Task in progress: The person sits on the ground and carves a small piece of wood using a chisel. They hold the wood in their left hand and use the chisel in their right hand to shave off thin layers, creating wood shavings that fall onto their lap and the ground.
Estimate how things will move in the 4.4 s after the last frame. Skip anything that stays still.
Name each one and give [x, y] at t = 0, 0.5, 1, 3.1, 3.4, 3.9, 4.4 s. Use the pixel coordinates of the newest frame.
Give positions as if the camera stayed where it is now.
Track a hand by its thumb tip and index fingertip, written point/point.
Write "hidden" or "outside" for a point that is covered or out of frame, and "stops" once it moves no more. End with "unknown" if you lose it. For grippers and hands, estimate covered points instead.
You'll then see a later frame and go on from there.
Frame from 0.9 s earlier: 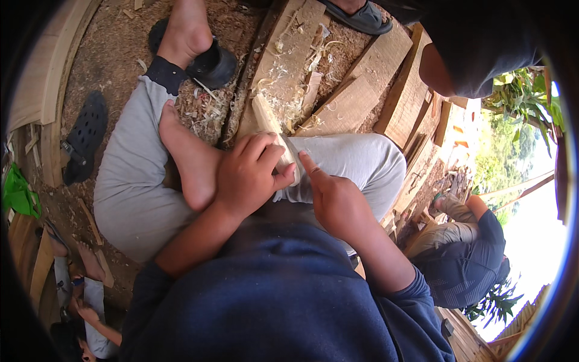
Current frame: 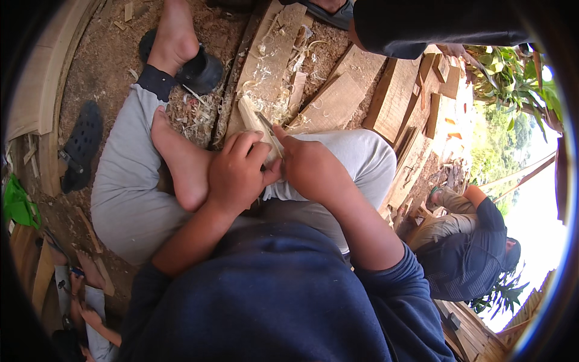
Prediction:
blue-handled chisel: [273, 133] [274, 135] [271, 134] [281, 110] [280, 108] [280, 107] [272, 96]
left hand: [276, 160]/[265, 149] [276, 160]/[265, 151] [275, 159]/[263, 152] [259, 149]/[252, 118] stops
right hand: [285, 161]/[281, 129] [285, 166]/[281, 130] [283, 162]/[279, 130] [293, 114]/[289, 110] [294, 113]/[289, 108] [290, 112]/[288, 106] [286, 100]/[284, 92]

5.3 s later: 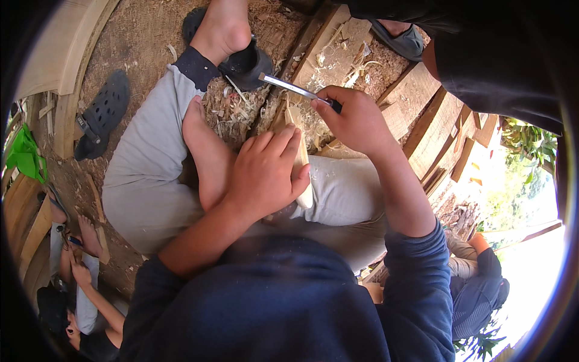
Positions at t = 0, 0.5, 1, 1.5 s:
small pale carved wood piece: [299, 156] [299, 156] [303, 158] [276, 133]
blue-handled chisel: [311, 96] [316, 101] [351, 116] [392, 222]
left hand: [304, 169]/[297, 133] [309, 170]/[297, 149] [305, 164]/[303, 134] [280, 125]/[282, 102]
right hand: [314, 106]/[321, 100] [305, 115]/[314, 114] [347, 131]/[352, 115] [398, 255]/[406, 239]

